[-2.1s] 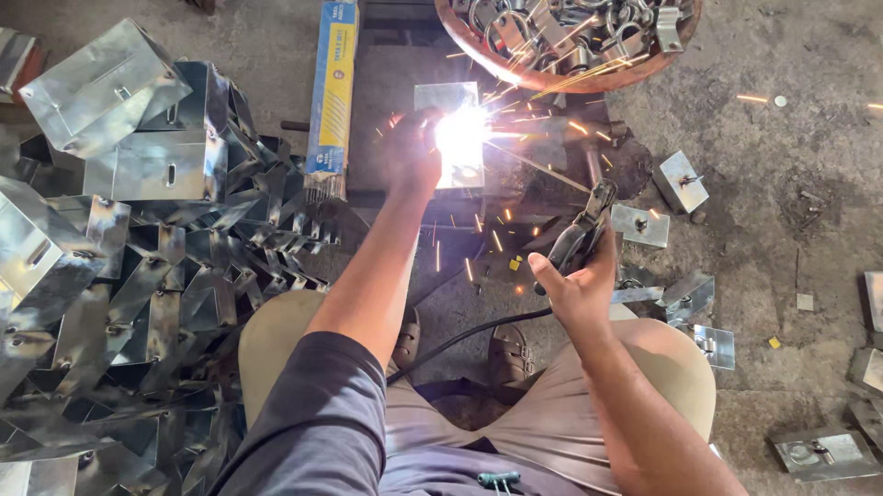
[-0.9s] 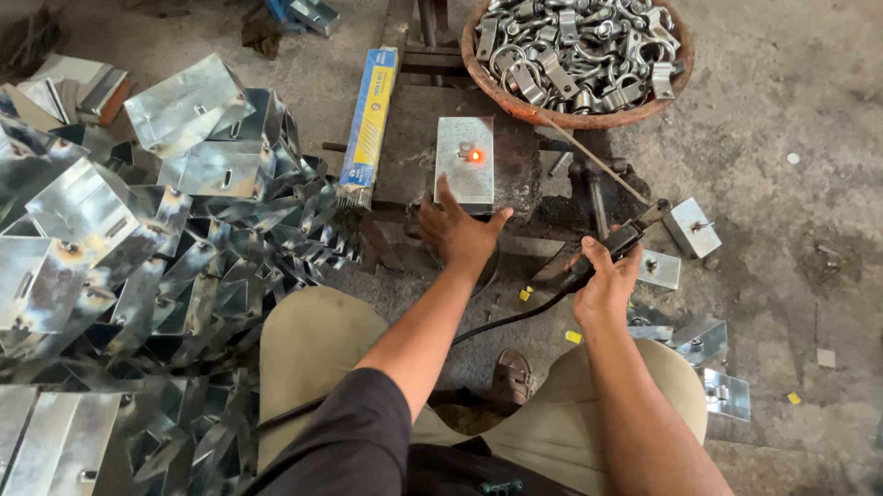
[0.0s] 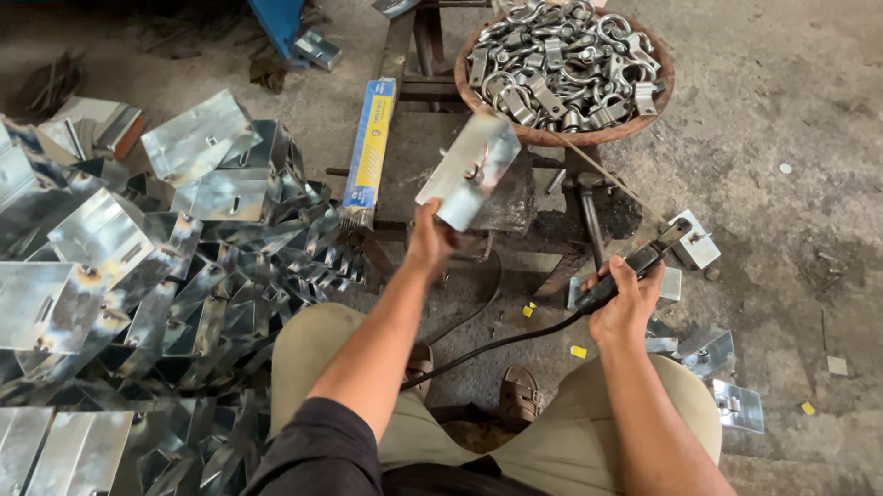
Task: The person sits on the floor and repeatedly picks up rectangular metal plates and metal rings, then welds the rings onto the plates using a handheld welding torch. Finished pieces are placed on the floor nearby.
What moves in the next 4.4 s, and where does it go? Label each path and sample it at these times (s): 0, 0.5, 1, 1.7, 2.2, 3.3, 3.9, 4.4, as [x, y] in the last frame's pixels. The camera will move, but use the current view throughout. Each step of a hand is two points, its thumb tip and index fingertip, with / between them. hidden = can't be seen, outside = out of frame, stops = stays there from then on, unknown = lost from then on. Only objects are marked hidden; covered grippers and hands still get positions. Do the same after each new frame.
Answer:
black welding electrode holder with rod and cable: [632, 266] [589, 274] [582, 266] [581, 267] [580, 264] [486, 304] [481, 298] [484, 296]
folded rectangular metal plate with ring attached: [469, 172] [469, 199] [472, 191] [468, 195] stops
left hand: [432, 198]/[451, 192] [419, 236]/[418, 174] [422, 230]/[420, 167] [421, 232]/[418, 167] [422, 230]/[417, 166] [500, 338]/[504, 322] [500, 334]/[508, 317] [502, 333]/[511, 314]
right hand: [614, 263]/[639, 248] [564, 276]/[599, 247] [556, 277]/[585, 245] [556, 276]/[581, 243] [556, 274]/[580, 240] [452, 319]/[461, 280] [447, 315]/[446, 276] [449, 311]/[448, 270]

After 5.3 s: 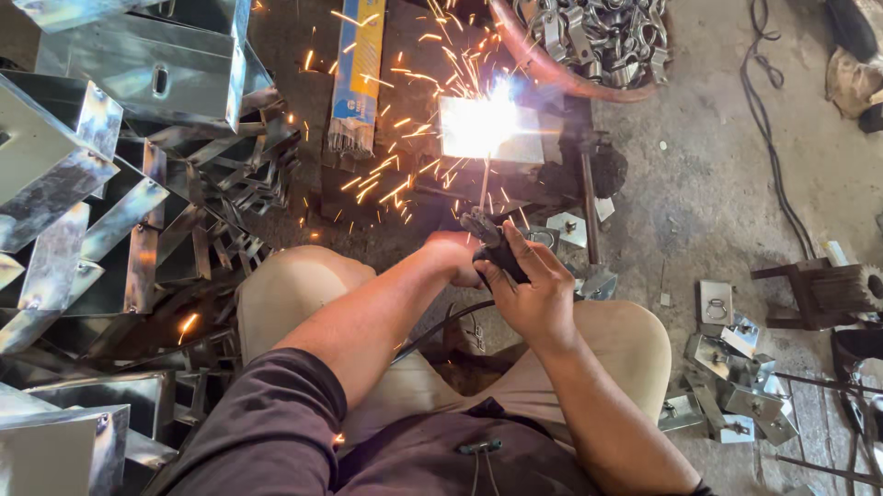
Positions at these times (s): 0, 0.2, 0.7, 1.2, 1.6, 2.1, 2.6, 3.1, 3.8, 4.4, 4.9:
black welding electrode holder with rod and cable: [497, 245] [503, 248] [712, 352] [609, 419] [626, 447] hidden hidden hidden hidden hidden hidden
folded rectangular metal plate with ring attached: [491, 132] [491, 132] [484, 139] [453, 105] [594, 237] [718, 384] stops
folded rectangular metal plate with slot: hidden hidden hidden hidden hidden hidden hidden outside [476, 168] [515, 202] [515, 202]
left hand: [475, 282]/[480, 266] [466, 281]/[476, 261] [462, 173]/[456, 81] [490, 165]/[496, 127] [712, 309]/[774, 274] [678, 320]/[704, 288] [444, 89]/[420, 50] outside [433, 125]/[428, 140] [560, 158]/[532, 146] [636, 96]/[619, 57]
right hand: [484, 262]/[508, 218] [488, 264]/[521, 225] [759, 339]/[725, 330] [621, 404]/[602, 405] [637, 440]/[625, 448] [681, 447]/[669, 449] [736, 304]/[731, 311] [592, 240]/[588, 242] [564, 248]/[559, 244] [564, 253]/[562, 253] [571, 249]/[566, 248]

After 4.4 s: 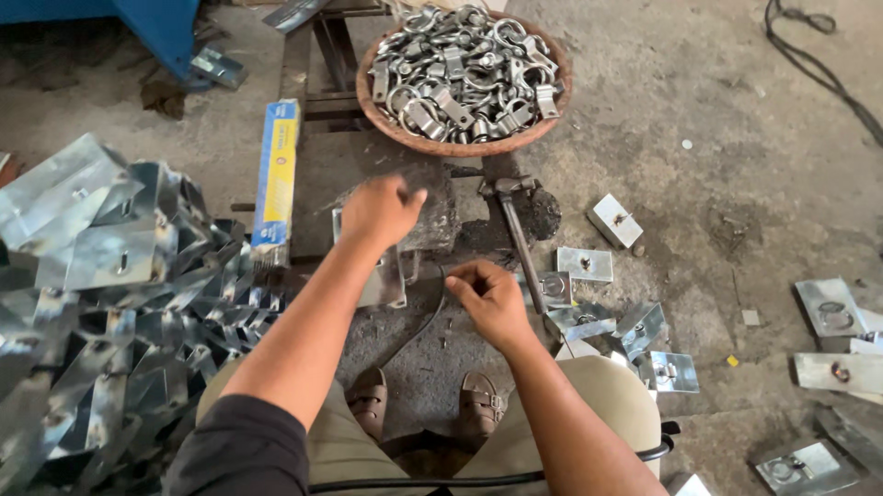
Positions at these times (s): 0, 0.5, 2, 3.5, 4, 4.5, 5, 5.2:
folded rectangular metal plate with slot: [375, 269] [375, 269] [375, 269] [380, 256] [339, 250] [361, 209] stops
metal ring with clasp: hidden hidden [362, 221] [386, 233] [354, 222] [368, 205] stops
ball-peen hammer: [519, 241] [519, 241] [503, 221] [435, 256] [496, 237] [509, 239] [500, 240] [500, 240]
left hand: [423, 197]/[402, 196] [502, 107]/[476, 82] [352, 196]/[353, 196] [379, 220]/[384, 205] [335, 206]/[331, 194] [372, 237]/[363, 219] [363, 192]/[362, 188] [375, 196]/[369, 193]
right hand: [451, 283]/[455, 282] [448, 278]/[448, 278] [514, 247]/[525, 241] [478, 307]/[489, 314] [528, 276]/[544, 261] [540, 265]/[556, 245] [701, 446]/[725, 435] [666, 493]/[670, 479]

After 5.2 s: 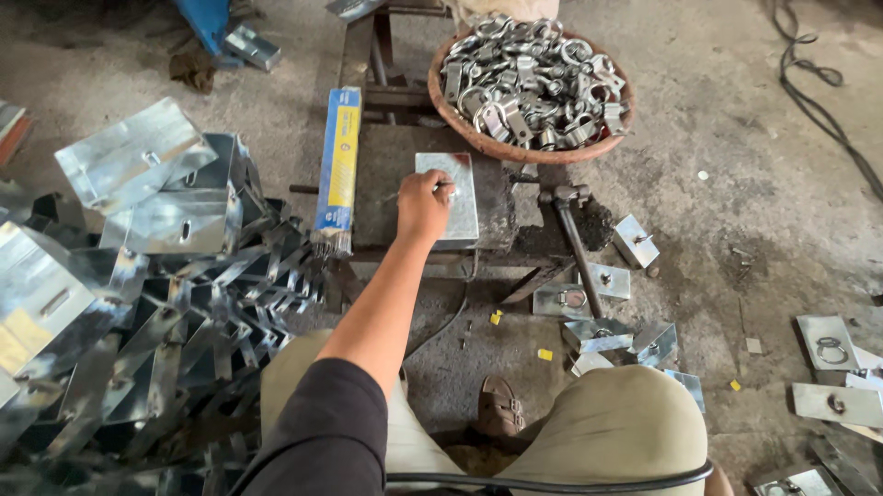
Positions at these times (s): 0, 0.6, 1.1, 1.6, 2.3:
black welding electrode holder with rod and cable: hidden [705, 289] [556, 270] [541, 272] [539, 272]
left hand: [451, 187]/[446, 184] [440, 180]/[440, 174] stops
right hand: [684, 486]/[685, 474] [752, 277]/[721, 268] [522, 283]/[555, 259] [511, 282]/[545, 254] [508, 283]/[538, 260]

